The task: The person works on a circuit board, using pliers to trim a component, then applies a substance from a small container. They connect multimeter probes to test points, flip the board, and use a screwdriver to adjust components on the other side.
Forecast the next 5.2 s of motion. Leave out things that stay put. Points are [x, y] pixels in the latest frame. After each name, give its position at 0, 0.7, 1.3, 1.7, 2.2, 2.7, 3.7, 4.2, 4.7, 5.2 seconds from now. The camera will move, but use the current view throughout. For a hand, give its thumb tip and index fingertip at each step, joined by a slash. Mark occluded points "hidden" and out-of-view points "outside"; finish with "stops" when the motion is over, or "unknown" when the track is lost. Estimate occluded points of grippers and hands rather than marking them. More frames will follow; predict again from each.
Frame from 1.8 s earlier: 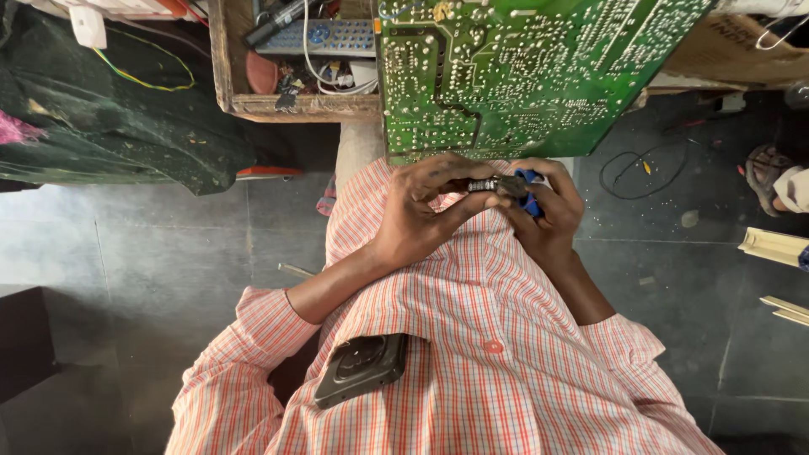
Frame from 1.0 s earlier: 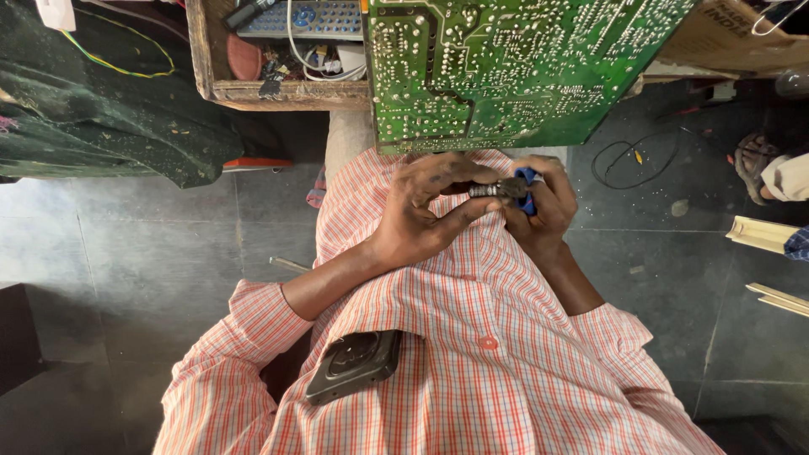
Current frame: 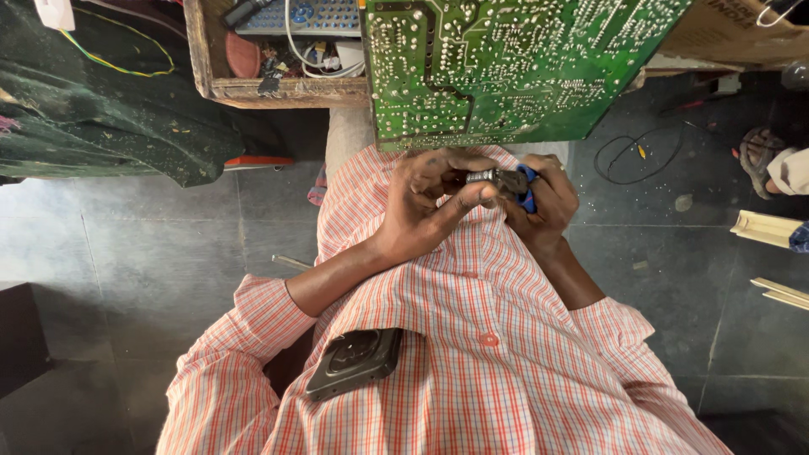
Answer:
small black capacitor: [479, 177] [478, 196] [474, 190] [474, 190] [475, 194] [469, 182] [443, 156] [453, 149] [445, 129] [463, 135]
left hand: [486, 192]/[490, 165] [485, 211]/[486, 184] [479, 205]/[482, 180] [482, 203]/[479, 178] [483, 207]/[482, 184] [479, 191]/[471, 171] [455, 164]/[455, 162] [470, 160]/[479, 136] [456, 148]/[453, 113] [465, 154]/[459, 120]

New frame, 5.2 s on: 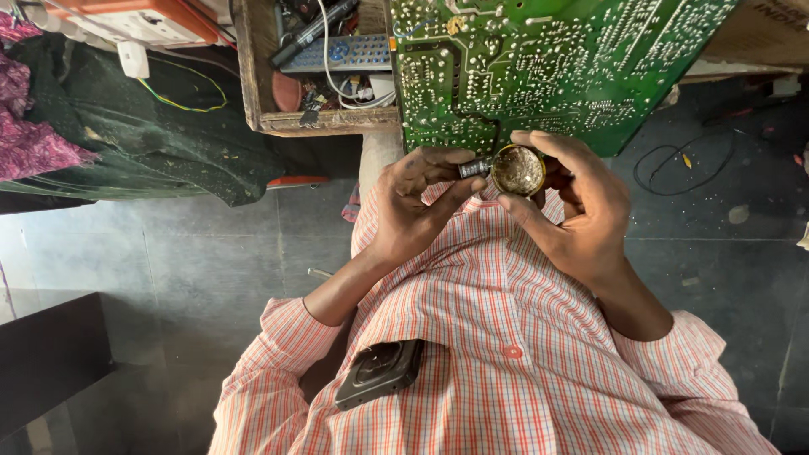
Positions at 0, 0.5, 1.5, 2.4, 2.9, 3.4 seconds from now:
small black capacitor: [473, 168] [479, 168] [479, 167] [477, 165] [278, 141] hidden
small yellow flux tin: [518, 171] [513, 177] [513, 177] [534, 168] hidden hidden
left hand: [476, 185]/[468, 154] [483, 186]/[477, 157] [484, 183]/[473, 161] [476, 182]/[465, 157] [291, 145]/[290, 136] [275, 117]/[285, 113]
right hand: [504, 196]/[535, 134] [491, 202]/[522, 145] [493, 203]/[528, 140] [516, 193]/[563, 119] outside unknown

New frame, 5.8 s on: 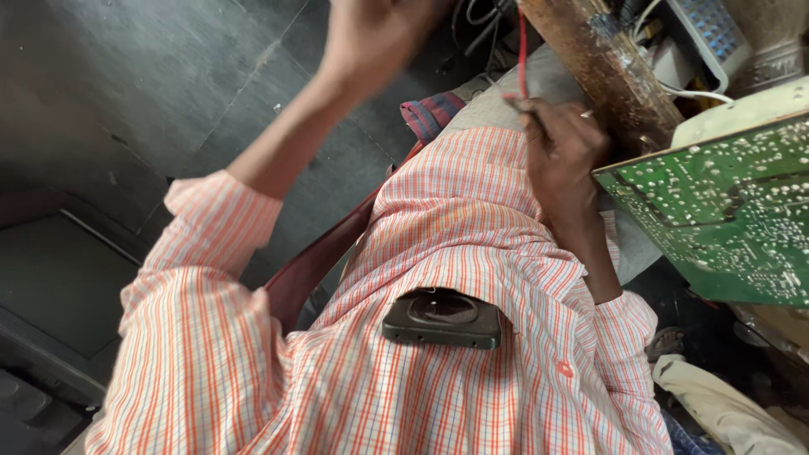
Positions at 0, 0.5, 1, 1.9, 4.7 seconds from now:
black taped multimeter probe: hidden hidden hidden [512, 132] [599, 194]
left hand: [458, 26]/[447, 25] [475, 35]/[462, 71] [462, 22]/[417, 53] outside/[459, 36] unknown
right hand: [520, 117]/[521, 101] [516, 145]/[565, 81] [510, 159]/[528, 127] [515, 178]/[505, 146] [593, 213]/[610, 193]

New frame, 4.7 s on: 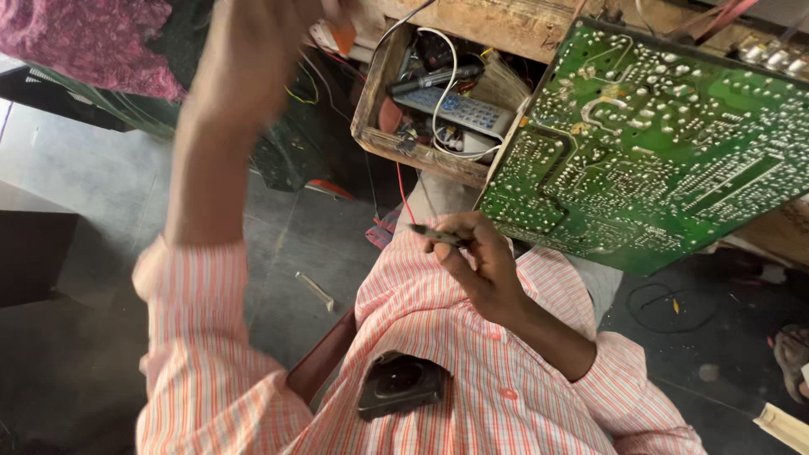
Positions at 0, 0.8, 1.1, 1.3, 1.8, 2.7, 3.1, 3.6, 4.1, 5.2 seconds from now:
small black capacitor: hidden [409, 200] [413, 205] [413, 200] [413, 199] [414, 215] [417, 214] [416, 208] [416, 210] [421, 213]
red multimeter probe: hidden [428, 224] [431, 225] [429, 224] [434, 223] [436, 249] [434, 235] [436, 231] hidden hidden
black taped multimeter probe: [437, 235] [457, 212] [458, 212] [457, 209] [464, 214] [474, 232] [457, 227] [462, 225] [469, 229] [467, 230]
left hand: outside [417, 213]/[413, 189] [422, 213]/[417, 197] [423, 213]/[420, 201] [421, 212]/[416, 184] [430, 229]/[391, 233] [432, 226]/[386, 235] [436, 223]/[382, 232] [432, 220]/[387, 229] [438, 227]/[394, 232]
right hand: [441, 247]/[444, 231] [444, 227]/[446, 218] [443, 226]/[445, 215] [443, 225]/[444, 217] [450, 229]/[452, 217] [460, 238]/[470, 200] [448, 237]/[450, 203] [452, 237]/[454, 202] [457, 234]/[457, 222] [452, 232]/[450, 217]

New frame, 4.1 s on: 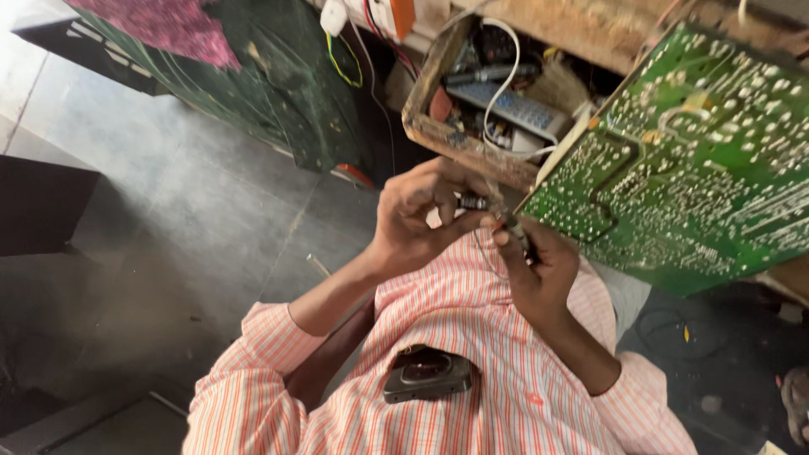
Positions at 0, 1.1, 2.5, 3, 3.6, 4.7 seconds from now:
small black capacitor: [471, 202] [476, 206] [477, 201] [477, 202] hidden [607, 234]
red multimeter probe: hidden hidden hidden hidden [464, 234] [423, 242]
black taped multimeter probe: [512, 229] [508, 229] [509, 227] [513, 227] [527, 212] hidden
left hand: [486, 213]/[439, 217] [491, 221]/[446, 221] [485, 213]/[444, 217] [491, 217]/[445, 219] [493, 217]/[480, 203] [573, 231]/[565, 200]
right hand: [500, 232]/[500, 220] [493, 230]/[493, 215] [491, 229]/[493, 210] [494, 228]/[496, 208] [501, 219]/[502, 229] [597, 229]/[629, 217]

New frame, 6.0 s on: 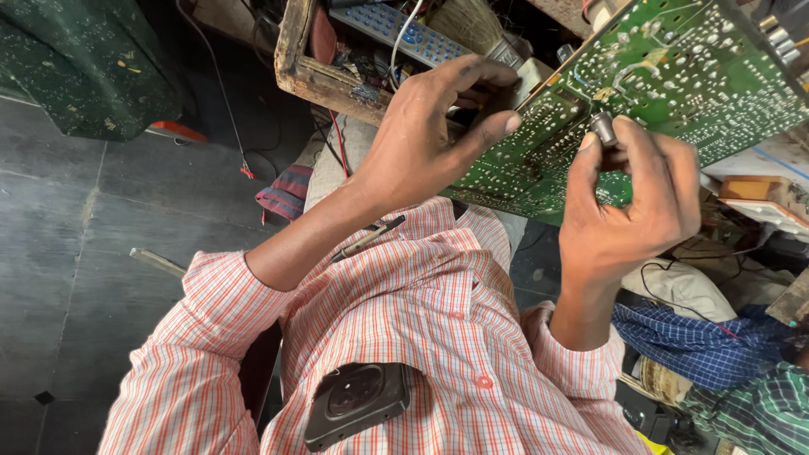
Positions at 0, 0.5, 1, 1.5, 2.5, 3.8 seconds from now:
green circuit board: [638, 95] [634, 91] [613, 102] [599, 132] [614, 110] [461, 127]
small black capacitor: [604, 129] [605, 124] [613, 123] [626, 115] [701, 215] [594, 228]
left hand: [517, 123]/[507, 81] [519, 129]/[507, 86] [519, 124]/[502, 84] [511, 128]/[496, 85] [530, 130]/[519, 78] outside/[681, 176]
right hand: [598, 140]/[619, 121] [600, 147]/[610, 120] [613, 149]/[620, 116] [620, 153]/[631, 121] [688, 207]/[728, 200] [595, 240]/[600, 210]

